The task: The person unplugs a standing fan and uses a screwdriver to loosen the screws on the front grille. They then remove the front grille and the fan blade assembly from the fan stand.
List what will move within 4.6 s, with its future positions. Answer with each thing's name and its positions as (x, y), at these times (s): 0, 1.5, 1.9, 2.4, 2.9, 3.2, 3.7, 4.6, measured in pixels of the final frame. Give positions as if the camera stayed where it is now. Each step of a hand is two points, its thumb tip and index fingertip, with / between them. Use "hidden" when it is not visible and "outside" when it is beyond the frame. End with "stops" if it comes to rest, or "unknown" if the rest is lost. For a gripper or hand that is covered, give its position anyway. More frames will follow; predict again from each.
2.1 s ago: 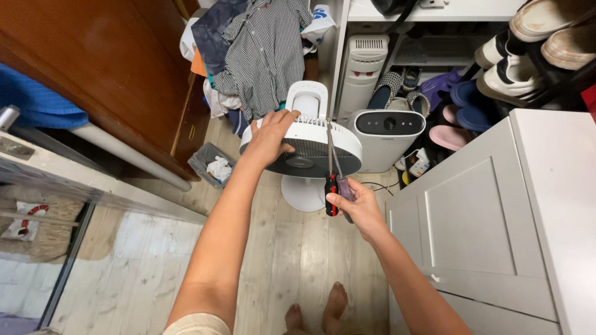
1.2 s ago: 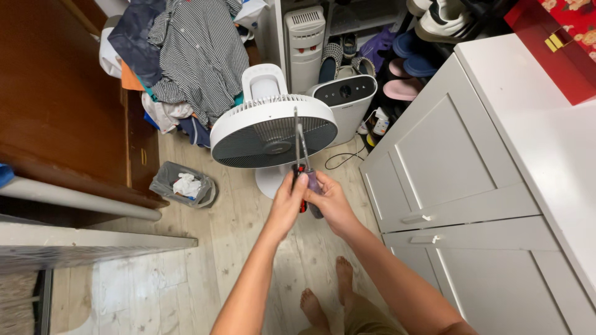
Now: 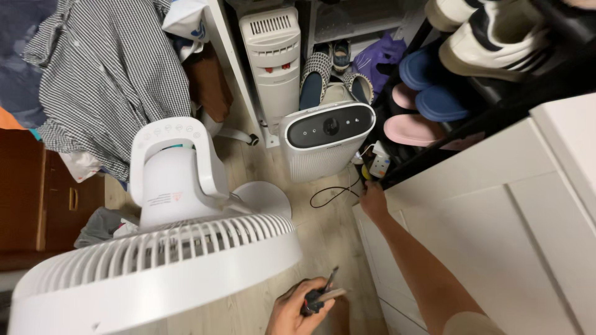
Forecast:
red and black screwdriver: (315, 298) (323, 280) (322, 262) (345, 181) (314, 217) (293, 244) (274, 250) (274, 250)
purple-handled screwdriver: (326, 295) hidden (331, 266) (351, 183) (317, 221) (296, 243) (318, 237) (318, 237)
white plug adapter with cord: (380, 149) (367, 142) (365, 141) (365, 140) (356, 138) (356, 138) (356, 138) (361, 145)
white power strip: (379, 165) (366, 154) (364, 159) (363, 156) (358, 156) (362, 150) (361, 153) (366, 155)
left hand: (329, 304)/(323, 282) (339, 275)/(334, 271) (339, 258)/(334, 257) (354, 186)/(350, 185) (321, 223)/(315, 215) (298, 253)/(291, 246) (340, 178)/(341, 169) (368, 157)/(365, 150)
right hand: (362, 189)/(366, 177) (363, 154)/(376, 145) (368, 147)/(371, 141) (367, 146)/(372, 147) (344, 177)/(356, 168) (351, 159)/(363, 151) (348, 155)/(371, 155) (345, 158)/(365, 154)

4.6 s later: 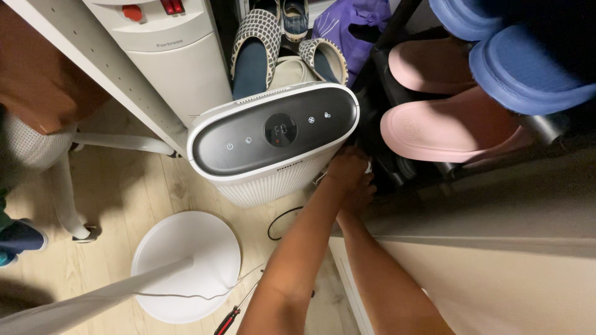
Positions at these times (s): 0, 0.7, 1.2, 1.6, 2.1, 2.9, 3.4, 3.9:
white plug adapter with cord: (361, 164) (363, 166) (371, 166) (280, 282) hidden hidden hidden hidden
white power strip: (365, 173) hidden hidden (351, 180) stops
left hand: (367, 173)/(362, 163) (360, 174)/(358, 166) (371, 183)/(363, 161) (311, 241)/(295, 208) outside/(116, 305) unknown
right hand: (330, 179)/(363, 171) (342, 180)/(364, 175) (342, 182)/(362, 178) (345, 228)/(368, 202) outside/(221, 306) unknown

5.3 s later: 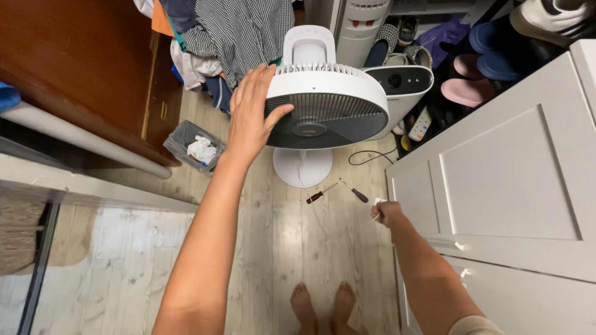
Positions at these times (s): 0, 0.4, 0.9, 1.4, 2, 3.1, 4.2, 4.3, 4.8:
red and black screwdriver: (319, 195) (319, 195) (319, 195) (319, 195) (319, 195) (335, 213) (363, 136) (382, 117) (407, 71)
white plug adapter with cord: (379, 205) (358, 216) (348, 215) stops
left hand: (291, 107)/(270, 66) (272, 118)/(242, 91) (259, 132)/(252, 124) (258, 138)/(254, 128) (258, 141)/(260, 128) (241, 112)/(237, 100) (265, 76)/(256, 46) (261, 73)/(251, 45) (263, 72)/(252, 51)
right hand: (378, 203)/(373, 203) (362, 213)/(358, 213) (351, 218)/(352, 211) (343, 222)/(340, 215) (334, 210)/(331, 206) (334, 220)/(330, 218) (347, 145)/(361, 142) (369, 126)/(383, 121) (395, 75)/(414, 51)

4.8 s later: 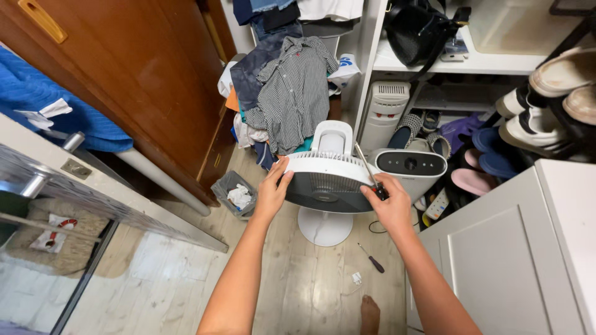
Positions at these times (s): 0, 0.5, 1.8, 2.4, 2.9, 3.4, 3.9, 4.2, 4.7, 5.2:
white standing fan: (328, 181) (331, 169) (332, 164) (330, 160) (328, 161) (327, 160) (330, 155) (329, 154) (330, 155) (325, 155)
red and black screwdriver: (376, 183) (376, 174) (378, 192) (374, 188) (373, 192) (368, 204) (357, 208) stops
left hand: (289, 171)/(285, 157) (297, 160)/(270, 160) (292, 148)/(264, 147) (323, 141)/(275, 147) (325, 144)/(280, 143) (324, 145)/(281, 138) (326, 142)/(285, 133) (325, 139)/(285, 130) (325, 141)/(286, 132) (321, 140)/(280, 131)
right hand: (363, 188)/(376, 176) (370, 181)/(374, 166) (373, 188)/(369, 177) (374, 186)/(368, 179) (379, 196)/(374, 186) (374, 207)/(370, 199) (365, 211)/(361, 203) stops

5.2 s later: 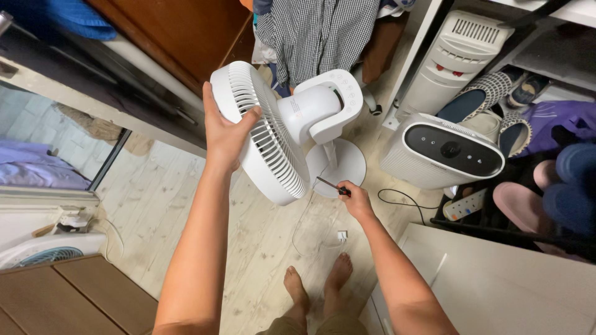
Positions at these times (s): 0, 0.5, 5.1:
red and black screwdriver: (339, 189) (331, 189) (336, 166)
right hand: (339, 196)/(339, 186) (328, 198)/(328, 190) (338, 173)/(336, 163)

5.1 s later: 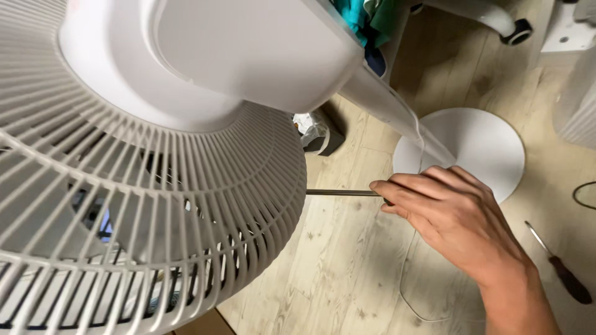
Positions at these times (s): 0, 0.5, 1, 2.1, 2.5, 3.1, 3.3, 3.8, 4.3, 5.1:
white standing fan: hidden (149, 156) (140, 177) (159, 190) (132, 190) (135, 194) (134, 194) (102, 182) (116, 175) (109, 182)
red and black screwdriver: (382, 194) (389, 179) (384, 209) (440, 186) (444, 211) (447, 222) (449, 225) (453, 223) (458, 214) (459, 209)
right hand: (391, 211)/(381, 186) (418, 195)/(370, 175) (399, 230)/(374, 198) (481, 167)/(494, 142) (482, 195)/(496, 161) (480, 220)/(500, 181) (480, 221)/(501, 183) (493, 223)/(508, 184) (494, 209)/(513, 173) (492, 207)/(507, 172)

